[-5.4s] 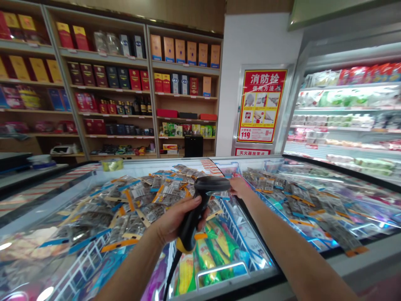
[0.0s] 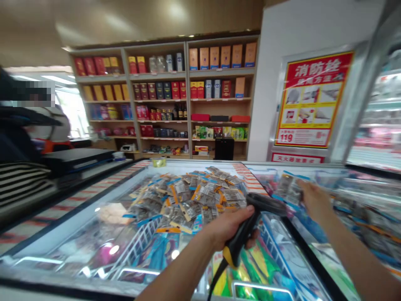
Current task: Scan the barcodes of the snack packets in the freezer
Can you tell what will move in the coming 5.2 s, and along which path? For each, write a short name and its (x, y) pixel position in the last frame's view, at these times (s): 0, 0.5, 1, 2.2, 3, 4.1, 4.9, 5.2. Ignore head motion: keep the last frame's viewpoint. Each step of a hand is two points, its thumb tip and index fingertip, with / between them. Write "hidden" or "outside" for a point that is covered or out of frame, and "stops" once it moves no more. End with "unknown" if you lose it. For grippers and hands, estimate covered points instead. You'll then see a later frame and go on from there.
black and yellow barcode scanner: (249, 224) (253, 225) (259, 212) (378, 265) outside outside (381, 252) hidden
blue-edged snack packet: hidden hidden hidden (268, 189) (275, 186) (301, 199) hidden hidden
orange-edged snack packet: hidden hidden hidden hidden hidden hidden (260, 212) (270, 218)
left hand: (252, 206)/(259, 225) (254, 211)/(264, 224) (254, 197)/(266, 210) (266, 200)/(269, 186) (268, 196)/(272, 181) (299, 210)/(302, 193) (257, 217)/(248, 205) (265, 229)/(255, 205)

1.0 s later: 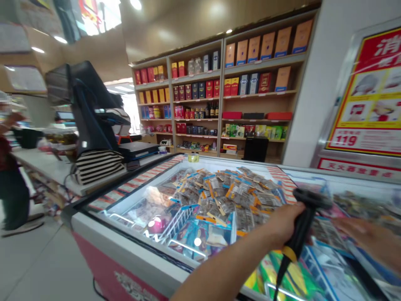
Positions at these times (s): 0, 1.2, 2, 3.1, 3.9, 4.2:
black and yellow barcode scanner: (302, 222) outside outside outside outside hidden
blue-edged snack packet: hidden (313, 199) (323, 197) (362, 220) hidden hidden
orange-edged snack packet: hidden hidden hidden hidden (303, 222) (315, 231)
left hand: (296, 205)/(310, 221) (310, 211)/(314, 196) (313, 207)/(320, 192) (358, 232)/(366, 213) (296, 227)/(284, 212) (305, 241)/(294, 214)
right hand: (331, 223)/(333, 224) outside outside outside outside unknown

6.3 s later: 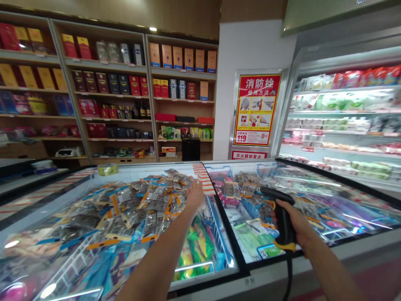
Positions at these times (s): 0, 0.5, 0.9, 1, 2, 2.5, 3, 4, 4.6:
black and yellow barcode scanner: (282, 219) (262, 220) (256, 224) (255, 224) (287, 216) (293, 222) (250, 216) (249, 222) (245, 227)
orange-edged snack packet: hidden (197, 201) (201, 190) (202, 189) (224, 188) (236, 188) hidden hidden hidden
clear snack packet with dark contents: hidden hidden hidden hidden hidden hidden (178, 220) (197, 195) (198, 189)
left hand: (202, 194)/(203, 184) (198, 204)/(195, 197) (198, 189)/(199, 188) (199, 188)/(199, 187) (216, 188)/(217, 185) (227, 191)/(229, 181) (178, 235)/(185, 217) (201, 208)/(196, 183) (199, 200)/(194, 176)
right hand: (274, 202)/(274, 208) (253, 202)/(253, 210) (247, 205)/(247, 215) (246, 206)/(245, 216) (278, 200)/(279, 207) (283, 205)/(284, 212) (242, 200)/(243, 211) (241, 202)/(240, 212) (236, 208)/(235, 218)

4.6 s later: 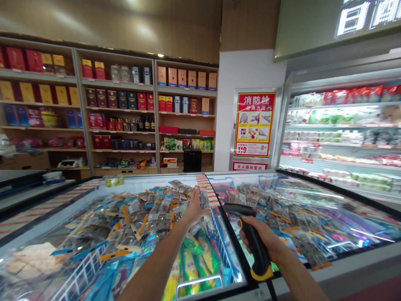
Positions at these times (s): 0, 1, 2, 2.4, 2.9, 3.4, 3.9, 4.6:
black and yellow barcode scanner: (252, 237) (316, 232) (255, 227) (250, 232) (245, 238) (265, 228) (301, 231) (230, 236)
clear snack packet with dark contents: (204, 200) (247, 197) hidden hidden hidden hidden hidden hidden
clear snack packet with dark contents: hidden hidden (195, 216) (197, 214) (200, 200) (213, 198) (245, 206) hidden
left hand: (205, 211)/(200, 187) (243, 206)/(244, 189) (198, 224)/(196, 207) (201, 226)/(197, 205) (203, 213)/(198, 190) (218, 208)/(210, 187) (251, 214)/(245, 196) (172, 232)/(172, 218)
right hand: (242, 217)/(242, 228) (305, 215)/(305, 221) (247, 211)/(247, 220) (243, 214)/(244, 225) (235, 218)/(235, 229) (257, 211)/(257, 219) (291, 215)/(293, 223) (223, 219)/(223, 228)

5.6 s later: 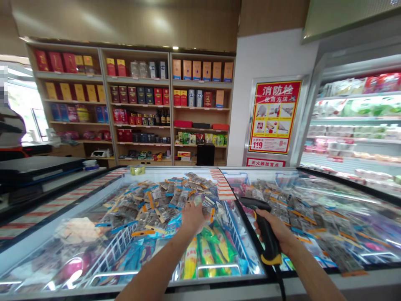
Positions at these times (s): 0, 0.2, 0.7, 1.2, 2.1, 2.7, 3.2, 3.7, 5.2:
black and yellow barcode scanner: (264, 230) (264, 228) (269, 235) (275, 230) (278, 230) (313, 217) (320, 225) (261, 224) (259, 227)
orange-edged snack packet: (207, 212) (216, 210) (221, 206) (222, 193) (225, 184) (247, 191) (260, 197) hidden hidden
orange-edged snack packet: hidden hidden hidden hidden hidden hidden hidden (195, 208) (210, 186)
left hand: (208, 212)/(202, 205) (215, 213)/(214, 201) (217, 211)/(215, 198) (222, 201)/(222, 198) (224, 189)/(225, 186) (245, 193)/(247, 191) (252, 199)/(249, 190) (193, 219)/(191, 207) (208, 187)/(209, 187)
right hand: (255, 211)/(254, 218) (256, 210)/(256, 219) (257, 214)/(257, 222) (264, 211)/(264, 221) (268, 210)/(266, 219) (303, 201)/(304, 210) (309, 207)/(310, 217) (254, 207)/(255, 216) (251, 209)/(248, 217)

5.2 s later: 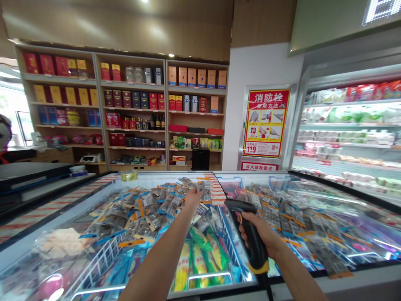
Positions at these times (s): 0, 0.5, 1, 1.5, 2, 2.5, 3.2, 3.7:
black and yellow barcode scanner: (251, 232) (284, 223) (324, 232) (281, 225) (248, 224) (237, 231) (236, 230) (267, 218)
blue-edged snack packet: hidden hidden hidden hidden (175, 200) (190, 188) (194, 189) (222, 192)
right hand: (242, 214)/(240, 222) (276, 207)/(277, 217) (312, 215)/(314, 222) (272, 210)/(273, 218) (240, 207)/(240, 217) (228, 211)/(227, 221) (228, 211)/(227, 220) (261, 203)/(261, 212)

